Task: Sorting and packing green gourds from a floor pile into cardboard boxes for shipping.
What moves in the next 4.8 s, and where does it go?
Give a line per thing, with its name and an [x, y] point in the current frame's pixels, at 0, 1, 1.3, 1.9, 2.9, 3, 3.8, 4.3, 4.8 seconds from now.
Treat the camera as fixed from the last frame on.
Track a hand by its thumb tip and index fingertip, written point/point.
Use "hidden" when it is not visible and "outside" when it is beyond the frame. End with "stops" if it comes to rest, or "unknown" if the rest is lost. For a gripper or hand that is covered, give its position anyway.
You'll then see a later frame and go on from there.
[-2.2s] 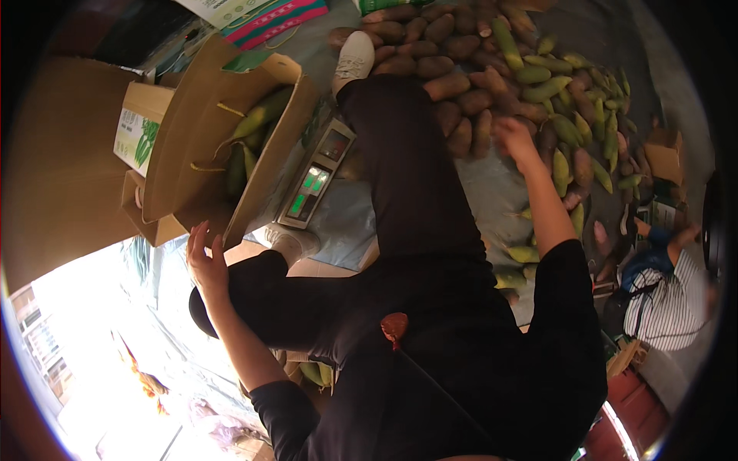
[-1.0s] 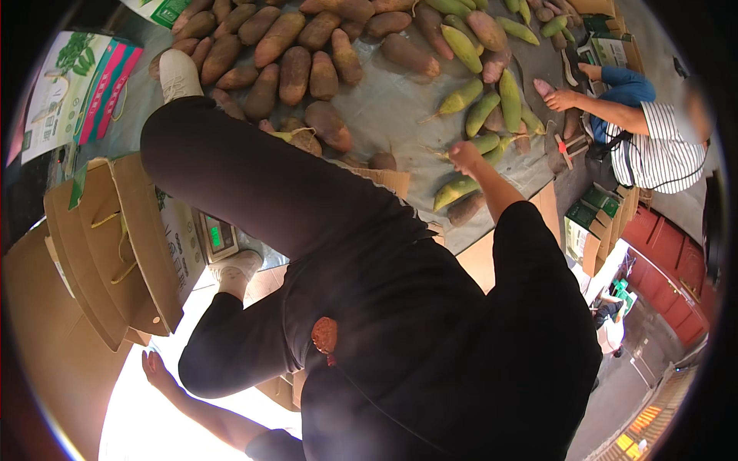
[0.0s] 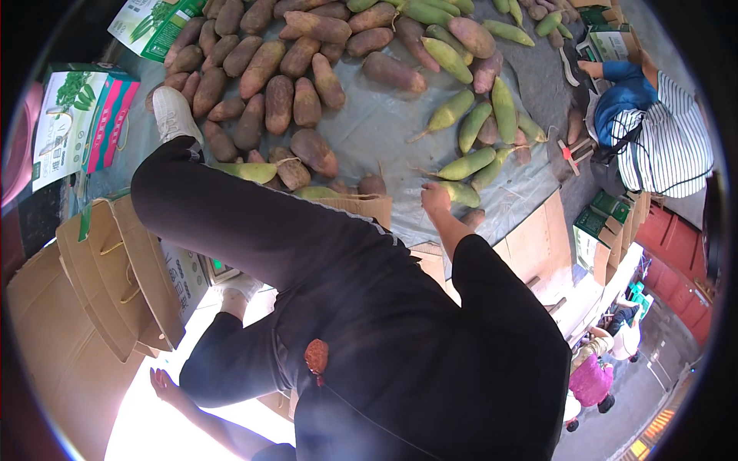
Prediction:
thick green gourd: [460, 194] [349, 131] stops
long curved green gourd: [490, 169] [490, 169] [495, 161] [468, 164] [364, 69] [353, 73] stops
left hand: [161, 372]/[149, 368] [162, 382]/[152, 380] [161, 391]/[151, 388] [154, 393]/[143, 390] [159, 370]/[148, 367] [157, 361]/[147, 358] [154, 343]/[160, 343] [161, 332]/[172, 338] [171, 330]/[176, 329]
right hand: [425, 192]/[425, 186] [472, 164]/[489, 160] [480, 172]/[490, 176] [457, 171]/[456, 178] [374, 111]/[375, 106] [355, 96]/[356, 96] [345, 79]/[345, 75] [213, 83]/[217, 81] [108, 186]/[115, 175]

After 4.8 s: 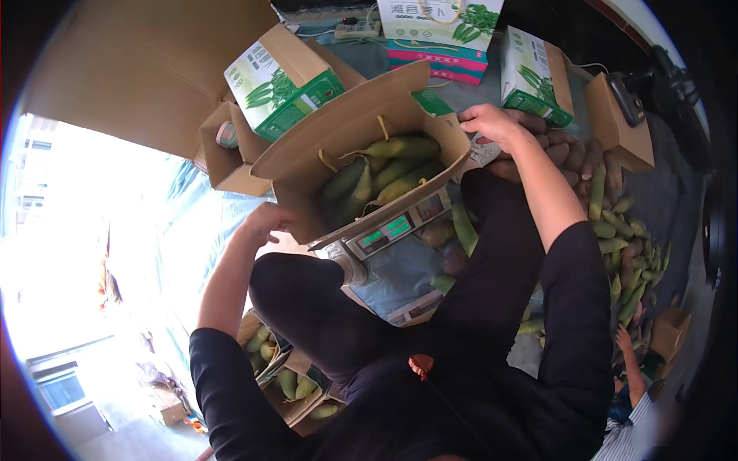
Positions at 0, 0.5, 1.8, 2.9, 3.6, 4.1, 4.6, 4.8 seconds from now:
open cardboard gift box filled with green gourds: [367, 167] [362, 163] [221, 304] hidden hidden [280, 281] hidden hidden
green and white cardboard gift box: [280, 83] [280, 83] [280, 83] [300, 75] [284, 81] [299, 76] [399, 154] [392, 145]
left hand: [293, 215]/[291, 219] [291, 199]/[296, 205] [204, 348]/[204, 347] [307, 92]/[328, 70] [289, 81]/[291, 83] [246, 76]/[251, 62] [397, 153]/[398, 133] [417, 154]/[409, 139]
right hand: [460, 121]/[459, 120] [449, 121]/[455, 121] [344, 204]/[344, 194] [391, 263]/[381, 242] [402, 260]/[404, 245] [398, 254]/[392, 233] [400, 232]/[409, 197] [397, 229]/[410, 191]

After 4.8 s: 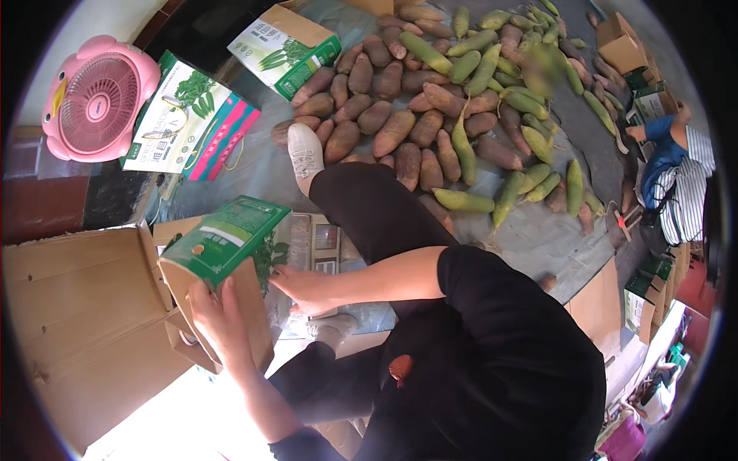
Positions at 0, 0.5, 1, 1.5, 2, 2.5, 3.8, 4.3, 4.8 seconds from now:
green and white cardboard gift box: [228, 277] [254, 261] [258, 291] [258, 291] [258, 288] [254, 292] [254, 292] [254, 296] [252, 302]
green gourd with thin root: [506, 198] [506, 198] [506, 198] [506, 198] [506, 198] [507, 195] [508, 186] [392, 135] hidden
left hand: [228, 284]/[215, 283] [271, 316]/[258, 304] [275, 339]/[268, 337] [279, 318]/[268, 312] [279, 322]/[270, 318] [272, 324]/[264, 321] [274, 322]/[268, 318] [282, 318]/[275, 317] [278, 314]/[267, 310]
right hand: [295, 309]/[275, 278] [299, 325]/[289, 308] [341, 270]/[318, 255] [487, 189]/[486, 186] [499, 221]/[500, 220] [497, 218]/[505, 214] [511, 206]/[511, 209] [433, 125]/[441, 131] [208, 303]/[212, 301]

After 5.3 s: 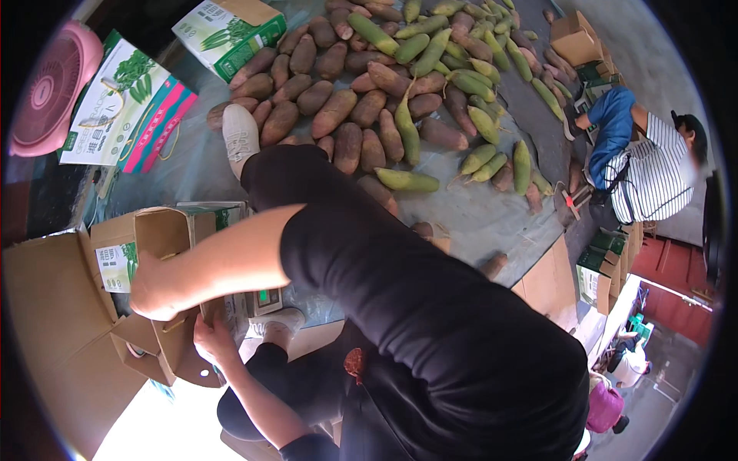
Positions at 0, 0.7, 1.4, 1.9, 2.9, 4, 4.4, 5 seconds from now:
green and white cardboard gift box: [194, 305] [191, 282] [191, 282] [188, 283] [194, 302] [187, 286] [187, 286] [198, 275]
short plump green gourd: [477, 159] [477, 159] [485, 169] [444, 113] hidden hidden hidden hidden
small yellowish green gourd: [489, 168] [489, 168] [489, 168] [489, 168] [489, 168] [489, 168] [479, 177] [494, 154]
right hand: [162, 302]/[160, 301] [467, 182]/[465, 186] [483, 169]/[475, 177] [462, 110]/[460, 112] [157, 299]/[155, 299] [445, 181]/[445, 181] [445, 191]/[448, 190] [489, 152]/[490, 148]

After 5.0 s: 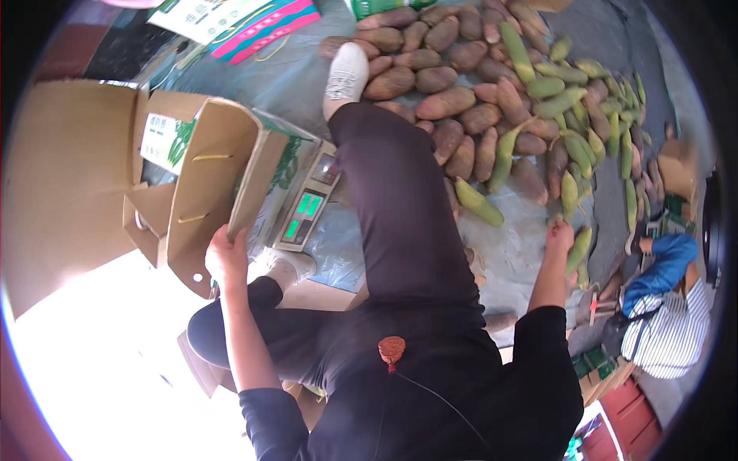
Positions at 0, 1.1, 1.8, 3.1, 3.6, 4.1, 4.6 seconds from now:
green and white cardboard gift box: [236, 190] [225, 204] [230, 198] [233, 194] [229, 196] [227, 196] [223, 210]
long curved green gourd: [503, 159] hidden hidden [496, 161] [508, 144] [130, 138] [244, 138]
small yellowish green gourd: [558, 221] [119, 236] hidden hidden hidden hidden hidden
left hand: [242, 232]/[235, 229] [247, 232]/[241, 225] [239, 233]/[229, 231] [233, 240]/[227, 238] [251, 241]/[248, 237] [256, 239]/[252, 236] [252, 235]/[243, 234]
right hand: [555, 217]/[559, 214] [155, 136]/[152, 127] [404, 49]/[398, 43] [510, 126]/[510, 132] [533, 122]/[526, 122] outside [181, 203]/[185, 190]

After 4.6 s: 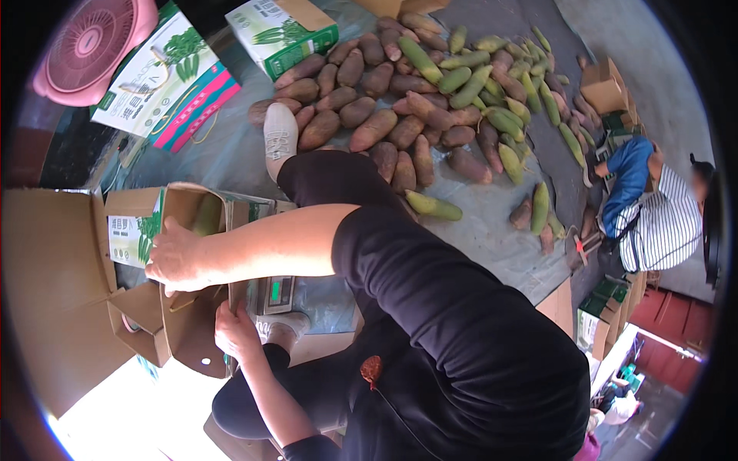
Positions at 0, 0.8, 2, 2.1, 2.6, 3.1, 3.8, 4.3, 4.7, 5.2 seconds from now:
green and white cardboard gift box: [208, 288] [205, 272] [210, 279] [209, 280] [208, 287] [209, 273] [210, 267] stops
thick green gourd: [434, 206] [420, 203] [213, 169] [178, 228] [208, 307] [208, 307] hidden hidden hidden hidden
pale green tapered gourd: [511, 164] [511, 164] [511, 164] [511, 164] [511, 164] [511, 164] [511, 164] [511, 164] [511, 164] [510, 147]
left hand: [241, 303]/[233, 305] [228, 305]/[219, 306] [251, 293]/[233, 283] [249, 294]/[233, 283] [244, 298]/[232, 289] [243, 301]/[227, 291] [226, 313]/[216, 307] [227, 314]/[213, 310] [224, 317]/[207, 315] [223, 320]/[208, 317]
right hand: [169, 287]/[169, 274] [420, 198]/[418, 185] [248, 129]/[225, 91] [188, 202]/[169, 166] [183, 265]/[177, 250] [240, 203]/[214, 201] [224, 216]/[220, 212] [397, 121]/[396, 116] [496, 156]/[499, 144] [497, 164]/[502, 155]

